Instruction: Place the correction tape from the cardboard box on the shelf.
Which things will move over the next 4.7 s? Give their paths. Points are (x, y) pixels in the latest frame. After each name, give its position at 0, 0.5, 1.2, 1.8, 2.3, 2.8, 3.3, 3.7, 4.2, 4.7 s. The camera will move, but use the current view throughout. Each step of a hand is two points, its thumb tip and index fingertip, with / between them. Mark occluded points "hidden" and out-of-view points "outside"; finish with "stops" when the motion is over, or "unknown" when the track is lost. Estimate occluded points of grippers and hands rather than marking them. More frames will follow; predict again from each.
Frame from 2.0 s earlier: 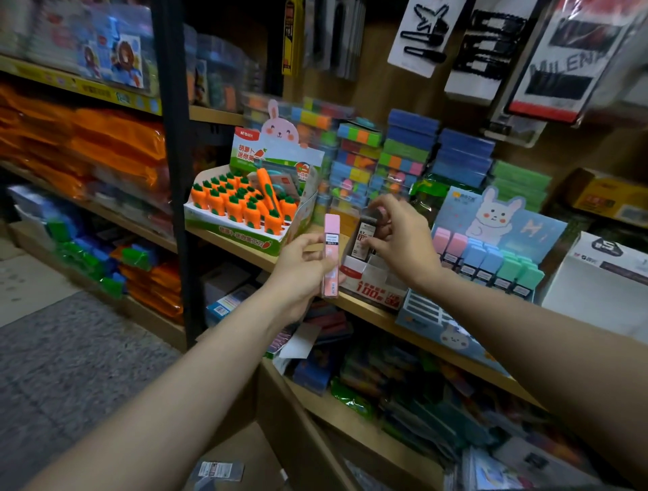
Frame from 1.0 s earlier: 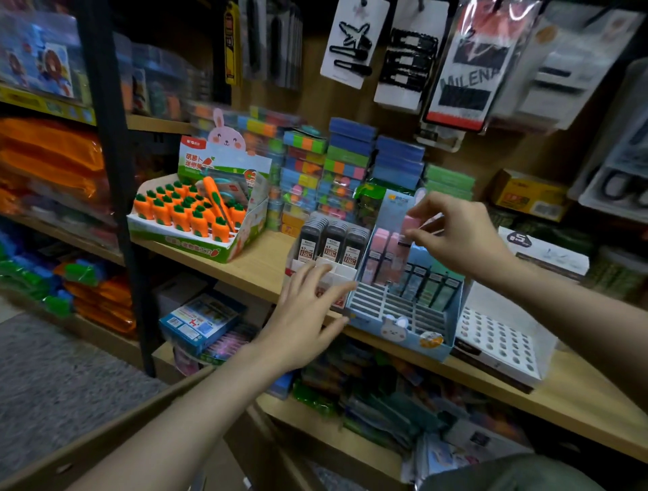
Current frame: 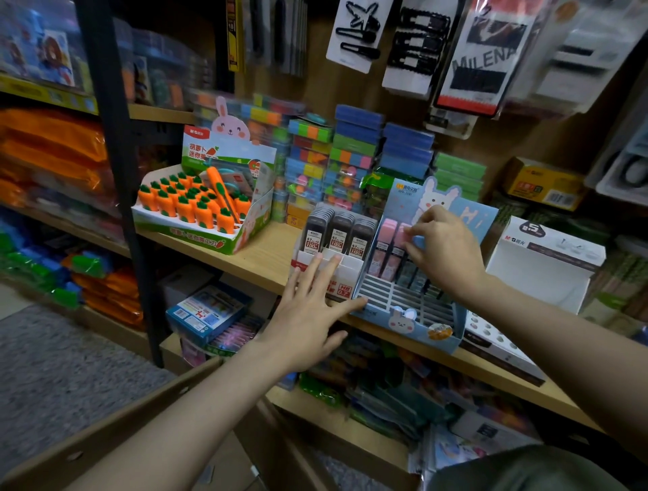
dark grey labelled case: hidden hidden outside outside outside (200, 403) (275, 318) (280, 282) (275, 256) (287, 267)
dark grey labelled case: hidden hidden outside outside (212, 489) (249, 392) (340, 312) (360, 236) (317, 225) (311, 242)
left hand: (347, 328)/(365, 292) (228, 410)/(234, 383) outside outside outside (211, 397)/(215, 374) (285, 322)/(269, 270) (287, 283)/(277, 241) (284, 257)/(280, 237) (290, 265)/(293, 251)
right hand: (407, 242)/(409, 233) (283, 391)/(277, 385) outside outside (217, 467)/outside (242, 389)/(239, 388) (333, 306)/(335, 265) (353, 226)/(363, 196) (316, 214)/(322, 186) (315, 229)/(311, 209)

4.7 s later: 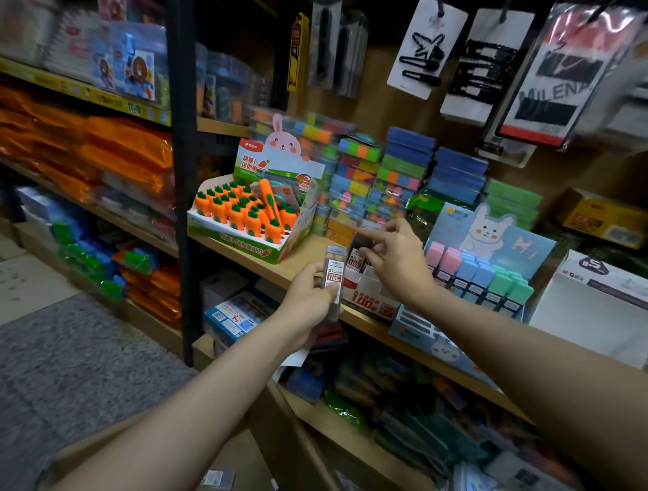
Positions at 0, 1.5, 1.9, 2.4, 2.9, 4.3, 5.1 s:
dark grey labelled case: (333, 281) (383, 256) stops
dark grey labelled case: hidden hidden hidden hidden hidden outside (236, 436)
dark grey labelled case: hidden hidden hidden hidden hidden outside (220, 437)
slim blue case: outside outside outside outside outside outside (276, 428)
left hand: (335, 279)/(340, 266) (353, 307)/(353, 261) (331, 346)/(343, 313) outside outside outside (241, 425)/(242, 413)
right hand: (363, 246)/(359, 226) (383, 253)/(385, 236) (373, 290)/(371, 283) outside outside outside (265, 430)/(266, 384)

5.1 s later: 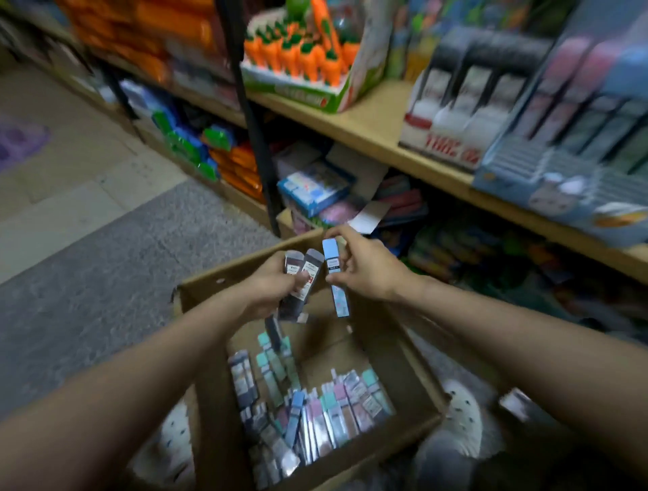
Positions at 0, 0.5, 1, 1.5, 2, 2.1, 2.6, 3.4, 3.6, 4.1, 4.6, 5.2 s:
dark grey labelled case: (304, 281) (448, 196) (492, 170) (486, 161) (486, 165) (488, 164) (500, 158) (474, 76) (470, 90) (468, 86) (465, 81) hidden
dark grey labelled case: (291, 280) (431, 181) (469, 163) (461, 156) (460, 157) (461, 155) (470, 151) (397, 129) (402, 132) (435, 115) (505, 31) (465, 81)
slim blue case: (336, 276) (552, 185) outside (605, 107) (594, 110) (595, 109) (613, 90) stops
left hand: (307, 274)/(308, 264) (456, 182)/(453, 169) (502, 153)/(500, 134) (491, 143)/(489, 121) (491, 149)/(489, 127) (491, 149)/(490, 125) (502, 142)/(503, 116) (403, 122)/(402, 104) (408, 126)/(415, 111) (441, 112)/(438, 97) (432, 127)/(426, 91) (434, 142)/(428, 89)
right hand: (326, 277)/(327, 240) (548, 168)/(594, 114) outside (627, 104)/outside (601, 106)/(624, 69) (602, 104)/(625, 65) (510, 128)/(524, 92) (481, 36)/(494, 12) (476, 65)/(491, 45) (462, 66)/(470, 40) outside (481, 58)/(488, 45)

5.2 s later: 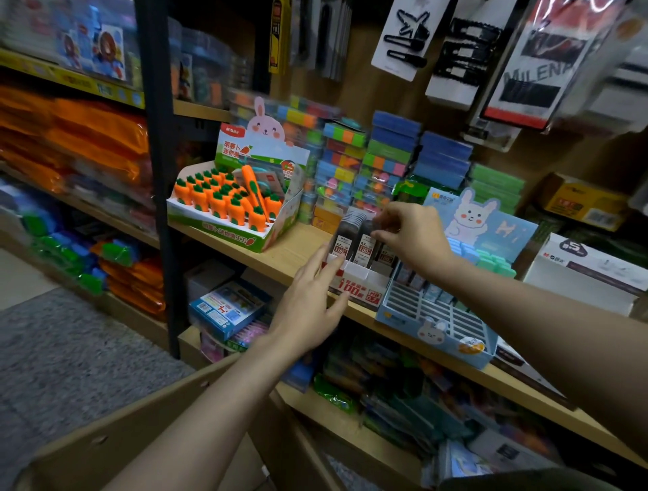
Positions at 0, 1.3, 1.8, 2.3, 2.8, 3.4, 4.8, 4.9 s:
slim pink case: hidden outside outside outside outside (264, 388) (394, 305) (395, 306)
slim mint green case: hidden outside outside outside outside (313, 396) (494, 292) (489, 293)
left hand: (349, 288)/(341, 249) outside outside outside outside (277, 378)/(284, 355) (402, 303)/(401, 289) (399, 305)/(402, 296)
right hand: (373, 232)/(377, 224) (282, 486)/(299, 411) outside outside outside (312, 362)/(321, 350) (493, 274)/(501, 260) (489, 276)/(495, 262)

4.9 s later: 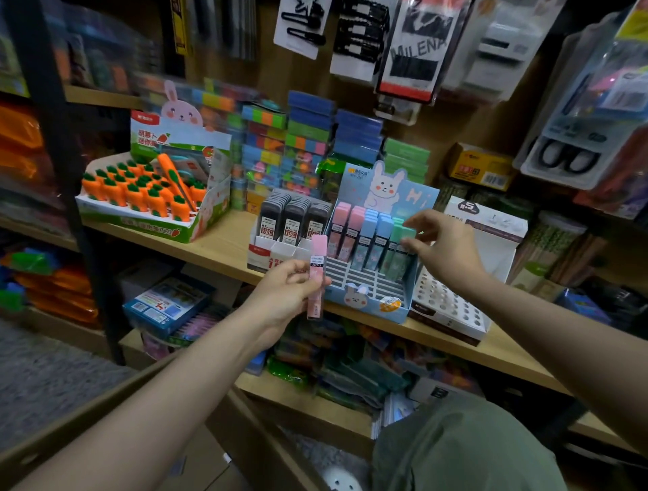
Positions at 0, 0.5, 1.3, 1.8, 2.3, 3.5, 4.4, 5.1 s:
slim pink case: (316, 276) (329, 280) (353, 230) (344, 237) (334, 234) hidden hidden hidden
left hand: (320, 275)/(324, 267) (332, 281)/(329, 269) (319, 289)/(317, 261) (321, 310)/(323, 272) (313, 317)/(324, 273) outside outside outside
right hand: (401, 240)/(404, 226) (391, 243)/(398, 231) (360, 212)/(364, 200) (338, 218)/(340, 208) (336, 224)/(341, 206) outside outside (151, 467)/(149, 447)

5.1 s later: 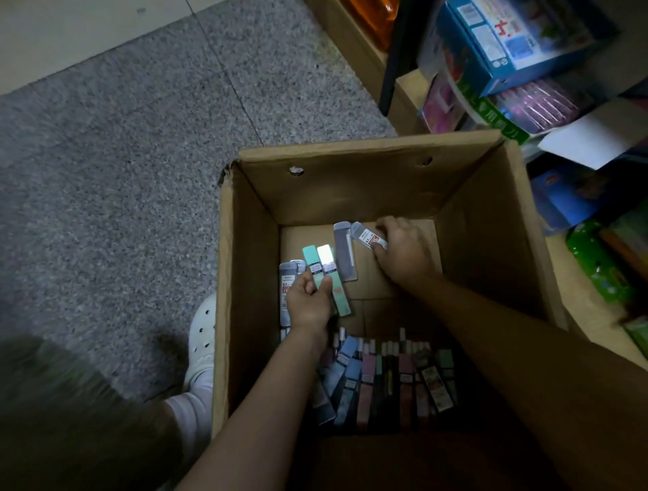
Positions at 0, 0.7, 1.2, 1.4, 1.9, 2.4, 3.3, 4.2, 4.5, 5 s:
slim mint green case: (334, 280) (372, 278) outside hidden hidden hidden hidden hidden hidden hidden
slim mint green case: (317, 275) (348, 271) outside hidden hidden hidden hidden hidden hidden hidden
dark grey labelled case: (372, 240) (410, 256) hidden hidden hidden hidden hidden hidden hidden hidden
left hand: (328, 277)/(330, 269) (364, 269)/(357, 258) outside unknown
right hand: (374, 243)/(379, 223) (406, 259)/(413, 209) unknown

